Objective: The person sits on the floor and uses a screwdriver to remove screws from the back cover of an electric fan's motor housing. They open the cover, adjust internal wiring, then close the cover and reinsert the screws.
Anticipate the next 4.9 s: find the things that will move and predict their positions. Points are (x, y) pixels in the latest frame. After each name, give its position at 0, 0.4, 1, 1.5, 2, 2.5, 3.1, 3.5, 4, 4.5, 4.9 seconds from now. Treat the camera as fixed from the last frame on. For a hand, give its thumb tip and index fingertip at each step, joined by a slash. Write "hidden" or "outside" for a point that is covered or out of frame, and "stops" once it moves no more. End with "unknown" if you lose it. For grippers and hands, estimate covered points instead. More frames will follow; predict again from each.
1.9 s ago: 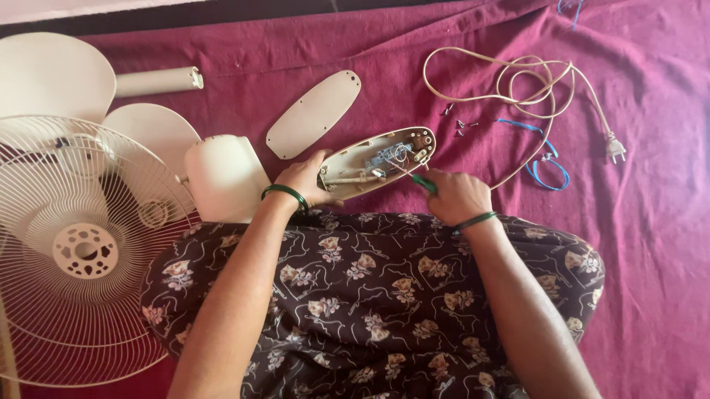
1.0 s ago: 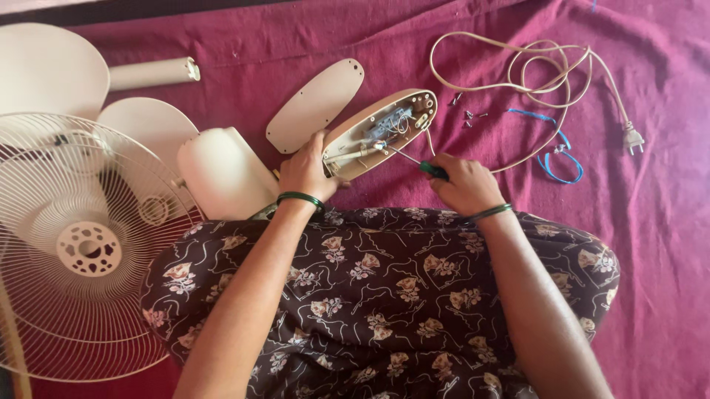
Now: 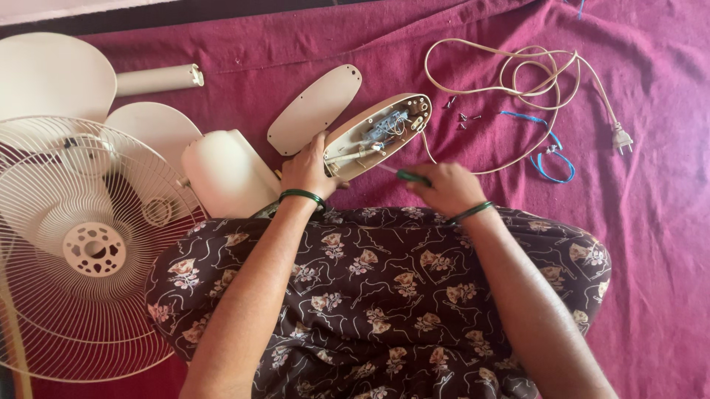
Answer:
green-handled screwdriver: (404, 175) (414, 161) (427, 137) (393, 136) (374, 127) (377, 132) (383, 135) (411, 125) (407, 122) (417, 131) (410, 134)
cream fan body with motor and open switch housing: (375, 136) (376, 137) (374, 137) (373, 142) (367, 147) (371, 148) (375, 149) (375, 153) (375, 149) (376, 134) (374, 133)
left hand: (349, 187)/(324, 132) (349, 189)/(324, 133) (347, 190)/(324, 130) (343, 185)/(327, 150) (336, 183)/(328, 147) (335, 185)/(329, 149) (337, 190)/(330, 150) (339, 191)/(330, 154) (342, 185)/(362, 138) (357, 173)/(342, 123) (354, 174)/(343, 125)
right hand: (408, 183)/(408, 169) (414, 172)/(416, 160) (431, 145)/(437, 132) (394, 138)/(399, 130) (372, 129)/(380, 122) (376, 134)/(381, 128) (384, 138)/(388, 130) (415, 128)/(420, 119) (411, 122)/(416, 114) (422, 133)/(425, 125) (411, 139)/(410, 127)

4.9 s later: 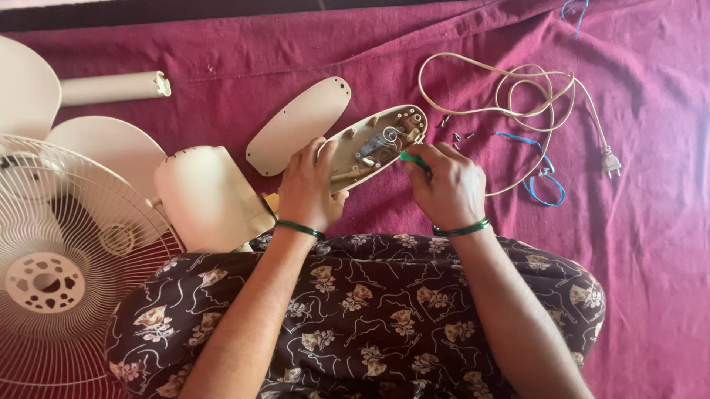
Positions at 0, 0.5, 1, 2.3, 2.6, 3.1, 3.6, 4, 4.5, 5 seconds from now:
green-handled screwdriver: (408, 157) (395, 155) (396, 151) (409, 141) (412, 139) (390, 153) (397, 156) (379, 165) (382, 165) (385, 164)
left hand: (342, 193)/(333, 140) (339, 188)/(326, 124) (339, 186)/(325, 123) (340, 188)/(325, 124) (341, 188)/(326, 127) (340, 193)/(330, 132) (341, 195)/(331, 135) (335, 201)/(337, 138) (336, 200)/(336, 136) (355, 207)/(334, 134)
right hand: (409, 163)/(409, 149) (396, 159)/(400, 150) (399, 155)/(400, 148) (419, 145)/(422, 133) (423, 142)/(425, 132) (396, 155)/(396, 148) (402, 162)/(403, 153) (387, 168)/(388, 154) (392, 164)/(393, 158) (395, 166)/(396, 156)

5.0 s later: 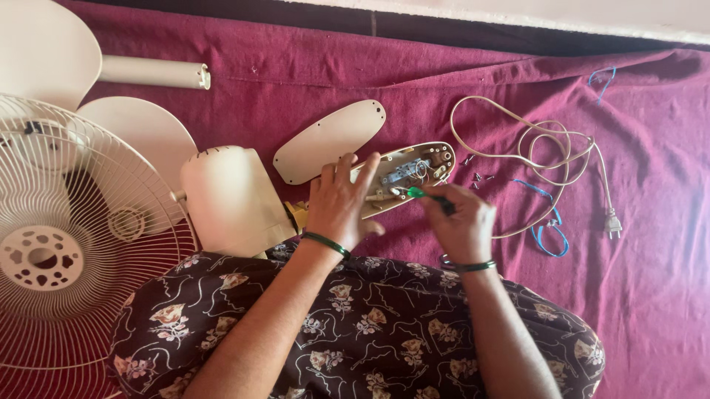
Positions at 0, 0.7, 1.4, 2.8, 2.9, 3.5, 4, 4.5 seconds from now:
green-handled screwdriver: (417, 193) (424, 183) (409, 184) (436, 182) (432, 185) (432, 185) (422, 187) (433, 182)
cream fan body with motor and open switch housing: (395, 178) (388, 195) (389, 195) (390, 197) (391, 195) (392, 183) (392, 177) (387, 174)
left hand: (378, 228)/(371, 156) (358, 225)/(345, 178) (361, 225)/(347, 181) (361, 231)/(364, 176) (358, 227)/(368, 173) (369, 218)/(366, 161) (367, 218)/(360, 157) (369, 210)/(351, 155)
right hand: (427, 196)/(430, 187) (427, 187)/(437, 174) (412, 188)/(417, 177) (444, 182)/(452, 172) (438, 185)/(445, 175) (440, 185)/(447, 173) (429, 188)/(433, 176) (446, 188)/(451, 178)

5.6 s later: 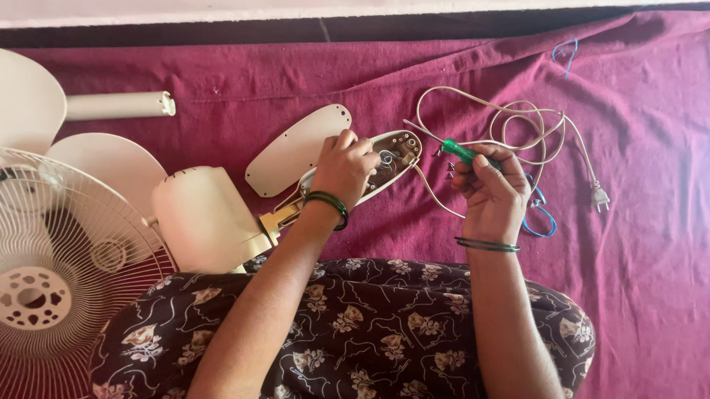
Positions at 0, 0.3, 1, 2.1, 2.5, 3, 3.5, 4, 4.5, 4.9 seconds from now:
left hand: (372, 167)/(372, 167) (374, 162)/(375, 165) (363, 163)/(371, 160) (380, 152)/(380, 150) (378, 153)/(378, 152) (376, 158)/(394, 158) (381, 153)/(388, 156) (389, 166)/(389, 161) (388, 159)/(395, 163) (389, 162)/(397, 145)
right hand: (482, 160)/(483, 150) (478, 158)/(478, 148) stops

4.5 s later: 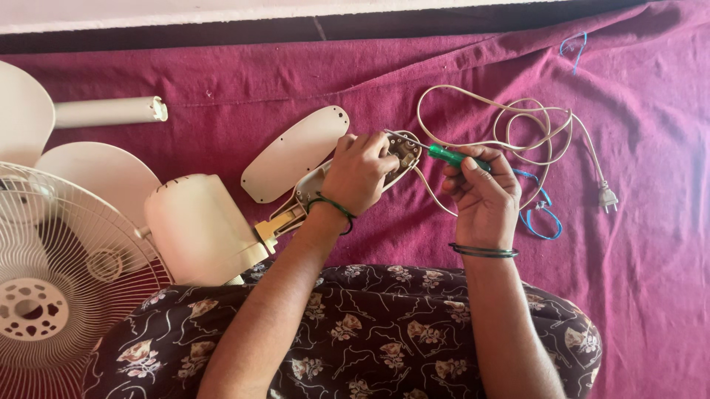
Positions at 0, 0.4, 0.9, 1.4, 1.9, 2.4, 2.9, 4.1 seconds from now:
green-handled screwdriver: (437, 152) (438, 153) (447, 146) (445, 149) (433, 162) (400, 186) (405, 181) (386, 216)
left hand: (385, 166)/(392, 170) (386, 170)/(394, 153) (388, 171)/(399, 141) (382, 155)/(382, 146) (367, 161)/(362, 148) (348, 195)/(341, 159) (346, 197)/(342, 159) (349, 199)/(346, 151)
right hand: (470, 162)/(469, 152) (470, 163)/(472, 153) (478, 157)/(481, 147) (476, 157)/(477, 148) (459, 157)/(459, 153) (407, 180)/(413, 172) (410, 184)/(419, 177) (387, 221)/(396, 214)

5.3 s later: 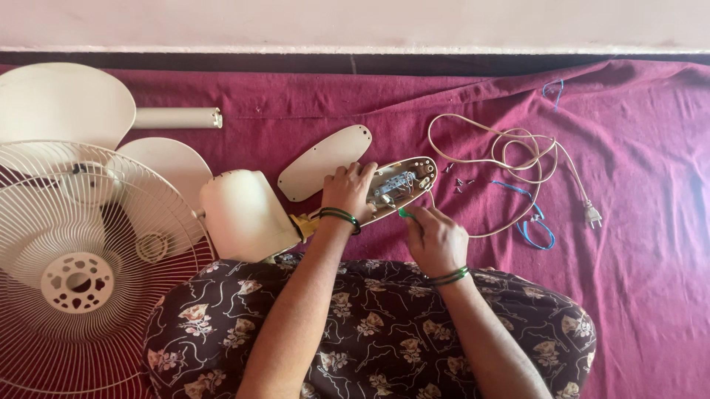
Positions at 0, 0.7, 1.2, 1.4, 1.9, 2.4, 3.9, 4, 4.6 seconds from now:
green-handled screwdriver: (404, 213) (406, 212) (411, 207) (415, 208) (415, 207) (427, 207) (394, 216) (393, 218) (404, 218)
left hand: (371, 207)/(371, 163) (371, 210)/(371, 165) (367, 203)/(370, 165) (367, 209)/(369, 166) (366, 208)/(370, 166) (365, 208)/(370, 167) (371, 207)/(368, 168) (369, 207)/(367, 167) (361, 193)/(369, 166)
right hand: (410, 215)/(409, 210) (411, 216)/(410, 207) (427, 201)/(419, 201) (435, 205)/(424, 207) (434, 204)/(425, 204) (437, 205)/(434, 200) (399, 218)/(399, 213) (396, 223)/(399, 212) (405, 218)/(403, 208)

